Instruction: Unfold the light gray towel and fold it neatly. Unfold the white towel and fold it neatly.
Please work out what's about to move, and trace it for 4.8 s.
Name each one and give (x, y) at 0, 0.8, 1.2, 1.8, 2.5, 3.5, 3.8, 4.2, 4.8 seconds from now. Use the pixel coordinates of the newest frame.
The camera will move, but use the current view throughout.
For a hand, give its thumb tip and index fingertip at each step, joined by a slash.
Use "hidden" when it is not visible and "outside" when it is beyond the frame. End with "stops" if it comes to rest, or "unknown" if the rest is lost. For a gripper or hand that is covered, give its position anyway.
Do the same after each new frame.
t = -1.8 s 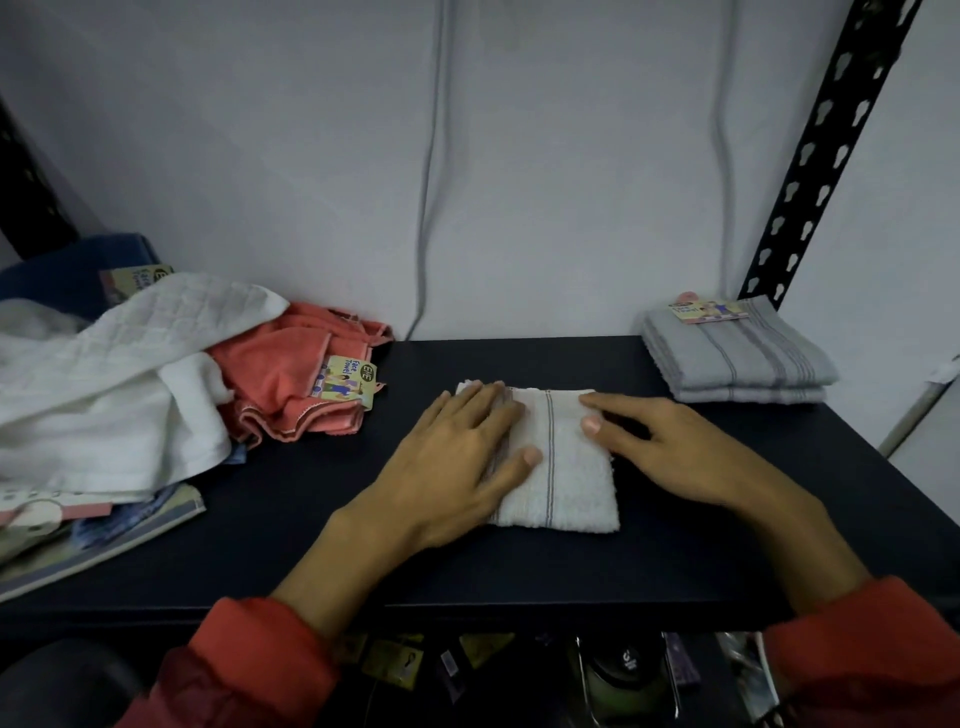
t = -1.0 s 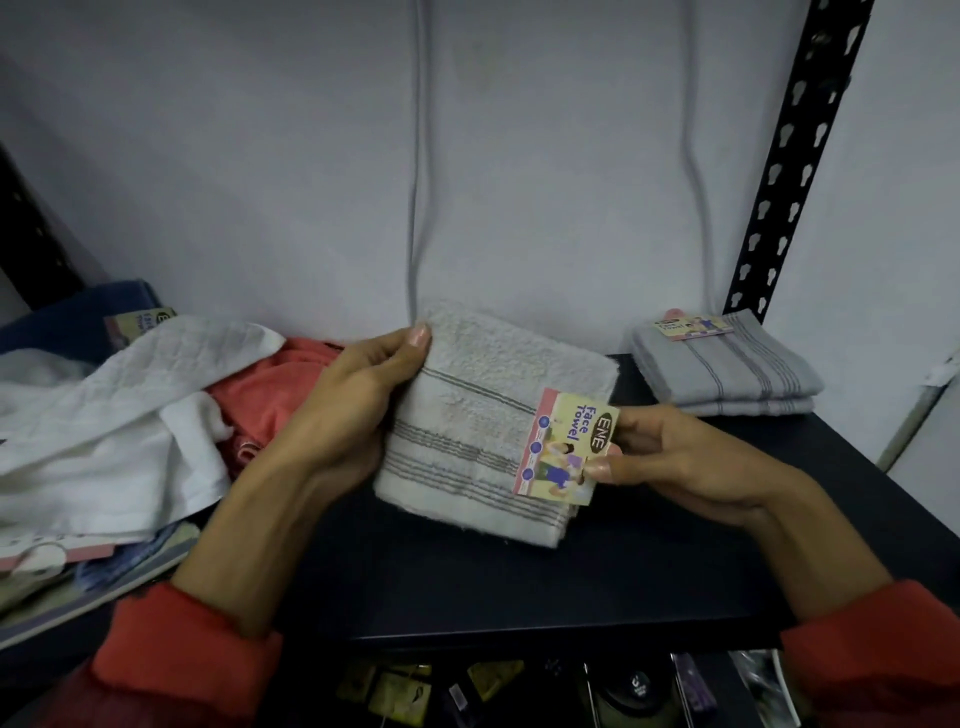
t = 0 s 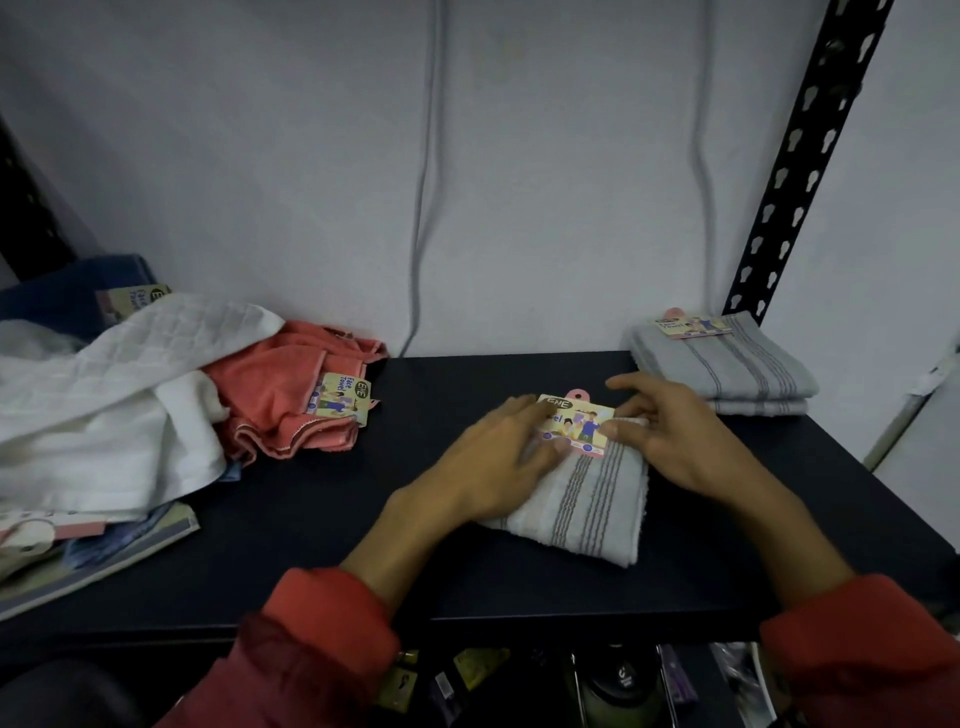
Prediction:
light gray striped towel: (579, 488) (549, 480) (528, 476) (574, 474) (624, 341) (726, 335) (709, 344) (730, 322) (716, 339)
left hand: (565, 440)/(554, 400) (519, 461)/(496, 410) (513, 465)/(493, 416) (531, 401)/(492, 443) (624, 245)/(597, 232) (671, 306)/(643, 296) (694, 322)/(662, 307) (625, 402)/(602, 367) (382, 461)/(366, 379)
right hand: (600, 427)/(603, 381) (578, 457)/(597, 404) (538, 451)/(550, 404) (615, 426)/(639, 452) (711, 331)/(672, 332) (795, 326)/(798, 309) (732, 342)/(723, 324) (690, 354)/(694, 338) (454, 454)/(458, 414)

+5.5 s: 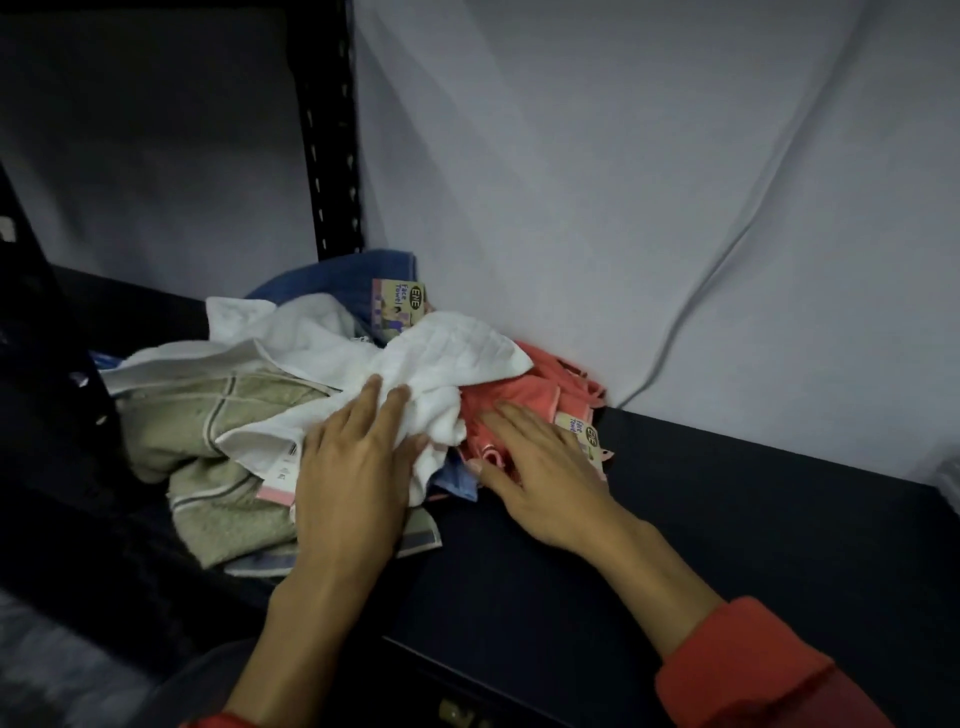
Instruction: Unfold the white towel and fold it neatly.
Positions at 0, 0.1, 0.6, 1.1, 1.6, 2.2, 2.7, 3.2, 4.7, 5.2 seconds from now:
white quilted-pattern towel: (402, 393) (408, 392) (671, 548) (832, 616) (939, 625) (889, 597) (862, 631) (850, 630) (894, 623) outside
left hand: (415, 438)/(395, 392) (408, 435)/(398, 399) (642, 502)/(646, 492) (736, 556)/(728, 532) (906, 564)/(815, 538) (707, 511)/(745, 475) (688, 516)/(656, 456) (688, 555)/(664, 460) (629, 490)/(606, 438) (847, 607)/(871, 609)
right hand: (476, 457)/(480, 405) (480, 458)/(484, 405) (688, 515)/(656, 494) (926, 619)/outside (944, 597)/(937, 632) outside outside outside outside outside

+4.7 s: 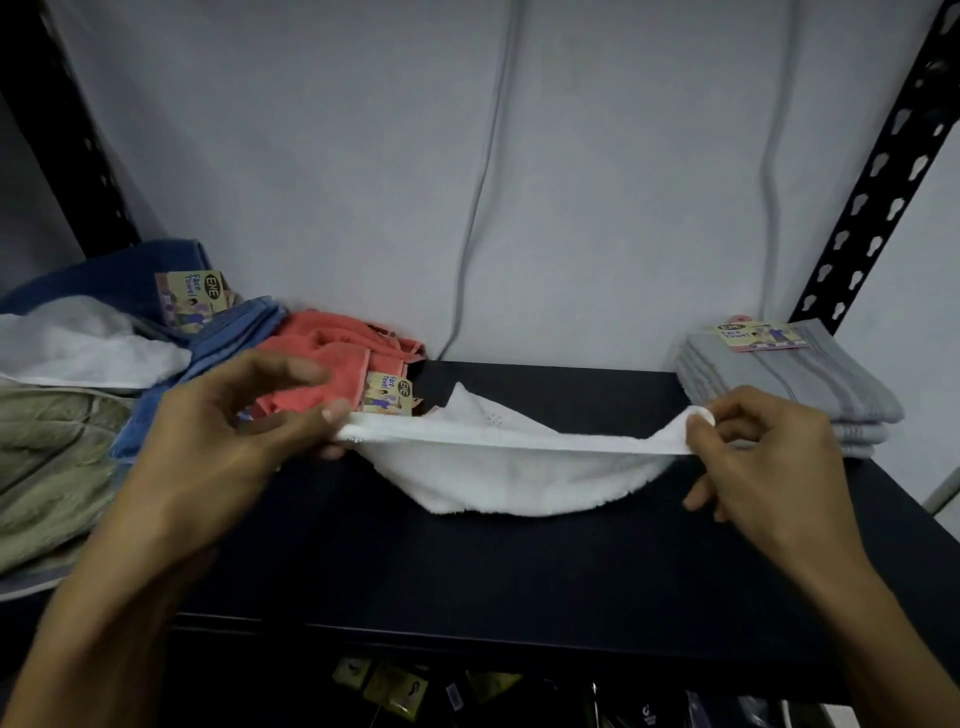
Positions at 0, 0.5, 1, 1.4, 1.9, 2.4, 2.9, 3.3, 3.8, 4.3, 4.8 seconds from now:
white quilted-pattern towel: (510, 462) (526, 488) (514, 492) (505, 493) (500, 504) (510, 505) (498, 483) (589, 504) (619, 496) (624, 521) (617, 508)
left hand: (340, 416)/(328, 377) (494, 462)/(509, 459) (539, 473)/(529, 455) (521, 462)/(526, 441) (519, 471)/(517, 462) (516, 463)/(513, 457) (468, 424)/(470, 422) (685, 415)/(664, 416) (495, 398)/(503, 386) (491, 420)/(481, 420) (467, 372)/(460, 390)
right hand: (698, 416)/(691, 427) (609, 443)/(585, 425) (561, 477)/(526, 465) (524, 495)/(521, 474) (560, 466)/(539, 485) (571, 493)/(570, 485) (557, 529)/(576, 532) (720, 465)/(704, 434) (773, 444)/(762, 462) (775, 464)/(776, 489) (821, 460)/(817, 480)

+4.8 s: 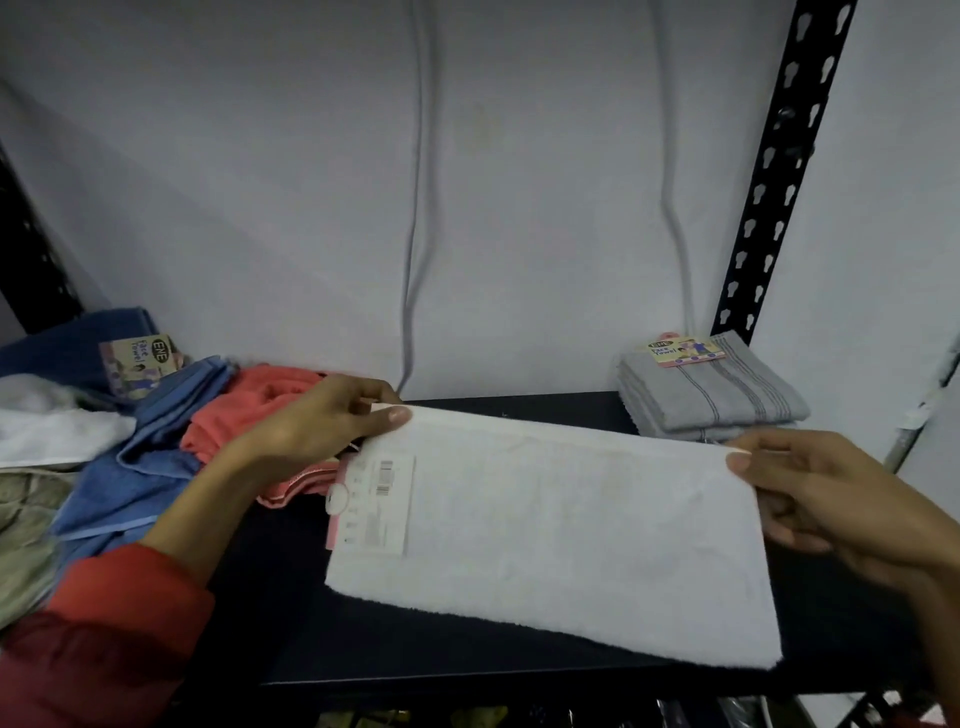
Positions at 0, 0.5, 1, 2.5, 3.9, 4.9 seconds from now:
white quilted-pattern towel: (555, 530) (549, 534) (519, 532) (569, 534) (587, 514) (574, 486)
left hand: (406, 413)/(401, 432) (455, 486)/(457, 456) (412, 456)/(422, 434) (433, 499)/(426, 452) (543, 473)/(525, 423) (615, 521)/(635, 502)
right hand: (731, 464)/(729, 483) (651, 486)/(656, 466) (605, 469)/(614, 443) (459, 506)/(461, 462) (724, 523)/(739, 520) (750, 540)/(743, 529)

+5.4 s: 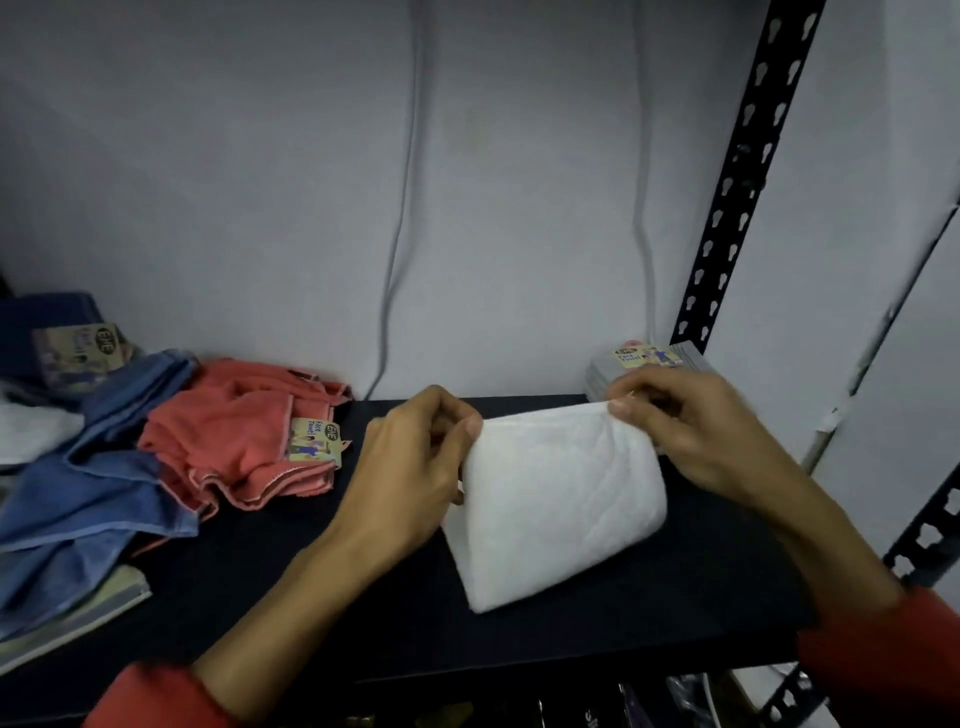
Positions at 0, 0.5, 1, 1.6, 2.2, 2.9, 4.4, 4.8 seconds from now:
white quilted-pattern towel: (555, 498) (522, 508) (518, 503) (512, 489) (486, 487) (513, 512) (510, 465) (485, 521)
left hand: (473, 419)/(478, 432) (433, 444)/(438, 456) (417, 444)/(423, 456) (413, 436)/(409, 438) (482, 473)/(467, 437) (488, 518)/(466, 445) (444, 381)/(465, 382) (403, 478)/(402, 478)
right hand: (613, 404)/(605, 408) (536, 431)/(533, 441) (524, 421)/(532, 433) (513, 415)/(531, 425) (491, 468)/(479, 435) (547, 480)/(542, 443) (578, 520)/(563, 481) (521, 454)/(524, 433)

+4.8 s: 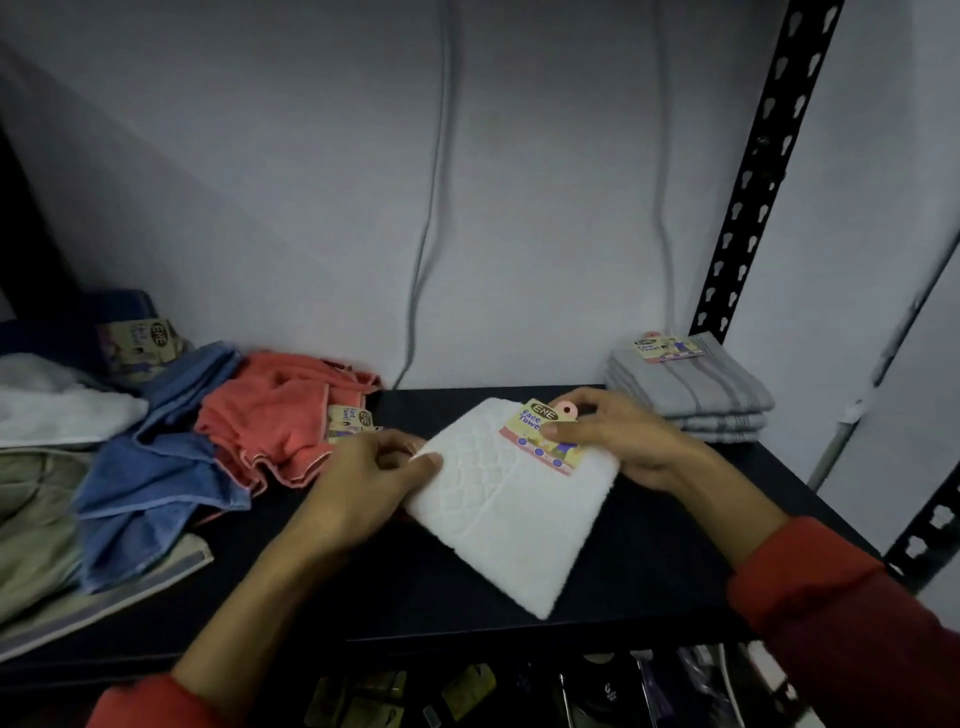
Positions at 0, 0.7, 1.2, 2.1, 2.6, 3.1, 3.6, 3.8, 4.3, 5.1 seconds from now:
white quilted-pattern towel: (513, 495) (501, 516) (504, 520) (593, 532) (731, 516) (745, 513) (742, 518) (755, 515) hidden hidden
white towel: (57, 405) (57, 405) (57, 405) (57, 405) (57, 405) (57, 405) (57, 405) (57, 405) (57, 405) outside
left hand: (435, 458)/(435, 459) (490, 465)/(478, 443) (455, 495)/(426, 446) (444, 499)/(421, 451) (459, 488)/(433, 446) (476, 488)/(446, 445) (473, 497)/(452, 454) (445, 511)/(431, 473) (184, 435)/(172, 414) (67, 200)/(48, 185)
right hand: (544, 438)/(547, 419) (514, 475)/(512, 449) (557, 503)/(559, 451) (550, 495)/(550, 452) (692, 485)/(682, 447) (700, 482)/(687, 445) (677, 468)/(674, 434) (541, 486)/(544, 444) (306, 457)/(324, 443) (313, 456)/(313, 408)

